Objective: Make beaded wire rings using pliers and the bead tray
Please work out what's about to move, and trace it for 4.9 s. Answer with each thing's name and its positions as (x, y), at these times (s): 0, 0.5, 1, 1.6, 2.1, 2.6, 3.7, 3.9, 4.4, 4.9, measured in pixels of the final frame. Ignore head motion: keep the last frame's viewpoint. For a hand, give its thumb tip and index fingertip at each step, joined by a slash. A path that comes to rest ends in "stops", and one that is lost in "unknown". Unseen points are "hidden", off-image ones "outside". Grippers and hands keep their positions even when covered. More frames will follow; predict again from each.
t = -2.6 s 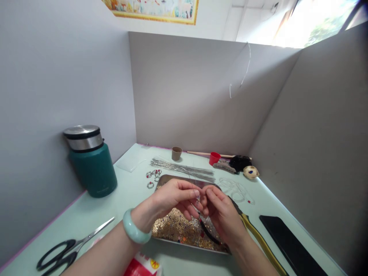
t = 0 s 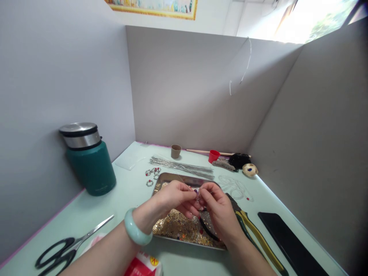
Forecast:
left hand: (202, 193)/(201, 205) (198, 200)/(200, 203) (200, 196)/(199, 201) (199, 190)/(201, 195) (198, 191)/(198, 195) (200, 188)/(198, 191) (201, 193)/(196, 197) (199, 187)/(196, 192) (199, 184)/(195, 193) (199, 187)/(199, 194)
right hand: (202, 188)/(203, 190) (200, 191)/(200, 193) (201, 190)/(200, 185) (201, 190)/(200, 192) (199, 191)/(199, 192) (199, 191)/(200, 197) (198, 193)/(200, 196) (199, 190)/(200, 200) (193, 193)/(197, 205) (195, 194)/(197, 205)

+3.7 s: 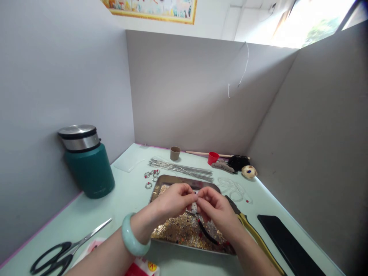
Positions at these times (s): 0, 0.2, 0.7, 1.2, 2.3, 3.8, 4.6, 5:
left hand: (199, 195)/(194, 200) (198, 189)/(195, 195) (198, 186)/(194, 195) (198, 190)/(197, 197) (197, 195)/(201, 191) (198, 195)/(200, 193) (197, 192)/(198, 194) (197, 193)/(197, 198)
right hand: (196, 196)/(199, 199) (197, 193)/(199, 203) (191, 196)/(195, 208) (194, 197)/(195, 208) (195, 195)/(197, 205) (195, 195)/(197, 204) (195, 195)/(196, 204) (193, 196)/(194, 206)

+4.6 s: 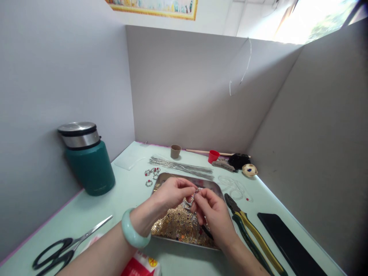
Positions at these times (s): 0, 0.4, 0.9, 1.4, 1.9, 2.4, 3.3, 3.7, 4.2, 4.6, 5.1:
small black-handled pliers: (204, 228) (204, 228) (204, 228) (199, 214) (207, 190) (213, 194) (204, 192) (202, 194) stops
beaded wire ring in progress: (196, 191) (195, 191) (195, 190) (190, 185) (191, 183) (191, 182) (192, 183) (191, 185) stops
left hand: (197, 189)/(199, 192) (198, 191)/(197, 196) (196, 190)/(197, 196) (190, 183)/(192, 191) (190, 182)/(193, 188) (191, 180)/(192, 187) (191, 181)/(196, 187) (192, 182)/(196, 188) (193, 183)/(196, 189) (193, 183)/(195, 191) (192, 183)/(192, 191)
right hand: (195, 192)/(196, 202) (193, 194)/(194, 203) (195, 195)/(194, 199) (202, 218)/(200, 214) (211, 185)/(207, 185) (214, 183)/(207, 187) (202, 199)/(193, 188) (202, 198)/(193, 186) (203, 197)/(197, 186) (202, 198)/(195, 189) (201, 200)/(194, 191)

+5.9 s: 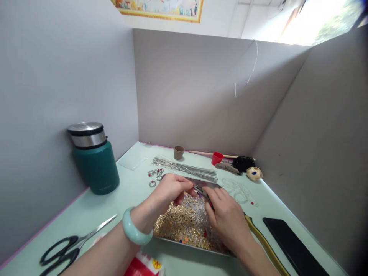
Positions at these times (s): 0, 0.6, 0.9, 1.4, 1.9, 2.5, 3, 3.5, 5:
beaded wire ring in progress: (194, 188) (195, 188) (194, 188) (195, 189) (194, 189) (195, 189) (194, 188) (194, 189) (197, 197)
left hand: (195, 184)/(196, 193) (195, 185)/(196, 194) (195, 185)/(195, 194) (195, 186)/(197, 196) (194, 186)/(195, 192) (196, 186)/(197, 194) (195, 187)/(196, 193) (194, 187)/(195, 196) (193, 198)/(196, 203)
right hand: (208, 200)/(203, 190) (209, 200)/(203, 189) (208, 201)/(203, 190) (209, 200)/(203, 190) (208, 201)/(203, 190) (209, 201)/(203, 190) (208, 202)/(202, 192) (209, 203)/(202, 196) (200, 202)/(195, 202)

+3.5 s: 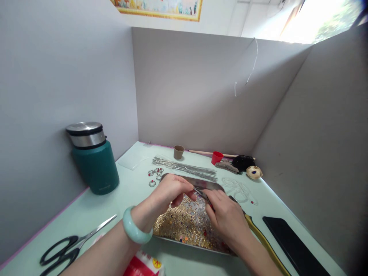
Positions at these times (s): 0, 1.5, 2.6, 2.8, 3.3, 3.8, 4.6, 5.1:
small black-handled pliers: (202, 195) hidden (207, 224) (207, 224) (207, 224) (207, 224) (207, 224) (205, 213)
beaded wire ring in progress: (194, 189) (197, 197) (202, 190) (203, 192) (201, 193) (203, 195) (202, 195) (196, 187)
left hand: (194, 186)/(194, 195) (193, 198)/(196, 202) (203, 187)/(204, 193) (205, 191)/(206, 200) (206, 194)/(204, 201) (208, 196)/(206, 205) (208, 204)/(205, 209) (200, 185)/(196, 189)
right hand: (209, 202)/(202, 195) (200, 201)/(195, 201) (204, 192)/(202, 199) (207, 191)/(205, 192) (204, 192)/(203, 192) (207, 191)/(205, 195) (204, 192)/(203, 192) (204, 213)/(202, 204)

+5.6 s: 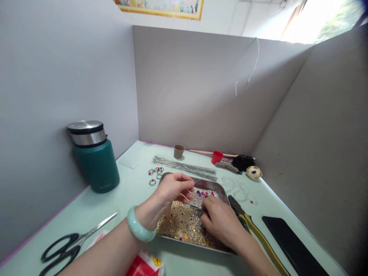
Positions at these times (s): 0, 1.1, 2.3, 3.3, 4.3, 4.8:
small black-handled pliers: (201, 211) (204, 191) (198, 192) stops
left hand: (199, 184)/(195, 185) (192, 181)/(194, 184) (195, 178)/(192, 178) stops
right hand: (206, 213)/(205, 214) (201, 201)/(197, 191) (198, 198)/(195, 204) (199, 199)/(199, 207) (200, 198)/(199, 207) (201, 197)/(202, 208)

